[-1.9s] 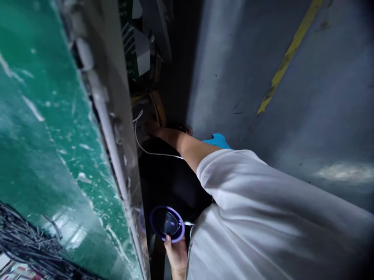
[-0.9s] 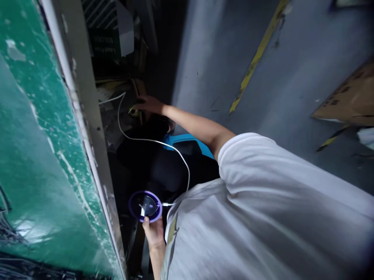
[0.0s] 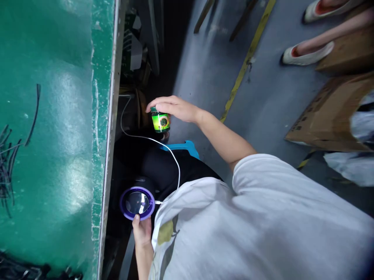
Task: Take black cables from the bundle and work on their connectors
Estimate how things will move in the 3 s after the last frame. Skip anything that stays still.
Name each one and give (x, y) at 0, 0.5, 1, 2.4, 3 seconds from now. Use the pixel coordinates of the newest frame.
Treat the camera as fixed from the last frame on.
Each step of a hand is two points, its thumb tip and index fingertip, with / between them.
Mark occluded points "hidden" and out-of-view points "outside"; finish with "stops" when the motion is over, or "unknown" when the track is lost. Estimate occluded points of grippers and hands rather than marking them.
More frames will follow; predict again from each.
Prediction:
right hand: (153, 106)/(147, 112) (147, 112)/(144, 116) (149, 113)/(147, 117) (156, 103)/(146, 109) (158, 97)/(147, 108)

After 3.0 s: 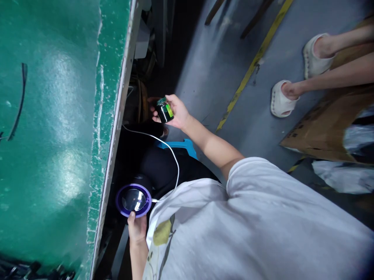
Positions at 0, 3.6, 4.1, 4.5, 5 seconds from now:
left hand: (132, 208)/(133, 195) (158, 209)/(155, 181) outside outside outside

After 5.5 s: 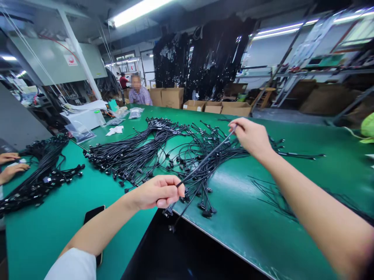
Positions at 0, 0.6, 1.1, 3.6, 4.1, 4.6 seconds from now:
black cable with connectors: (206, 159) (209, 187) (255, 200) hidden hidden outside
left hand: (182, 189)/(181, 195) (193, 183)/(199, 179) (202, 179)/(218, 185) unknown
right hand: (236, 125)/(229, 127) (238, 196)/(234, 202) (306, 240)/(294, 230) unknown

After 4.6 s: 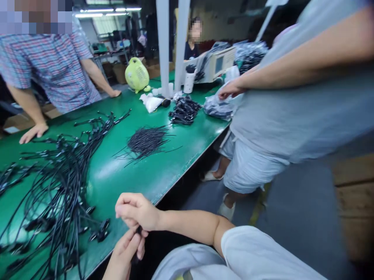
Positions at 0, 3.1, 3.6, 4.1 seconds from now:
black cable with connectors: (138, 232) (102, 214) (112, 225) (123, 236)
right hand: (112, 215)/(118, 216) (104, 236)/(111, 235) (115, 250)/(122, 243) (122, 231)/(129, 238)

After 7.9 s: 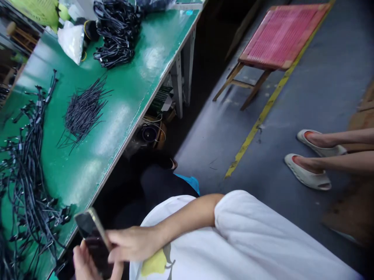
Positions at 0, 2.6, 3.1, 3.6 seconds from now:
black smartphone: (95, 240) (168, 128) hidden hidden
right hand: (106, 269)/(103, 257) (174, 125)/(172, 126) unknown

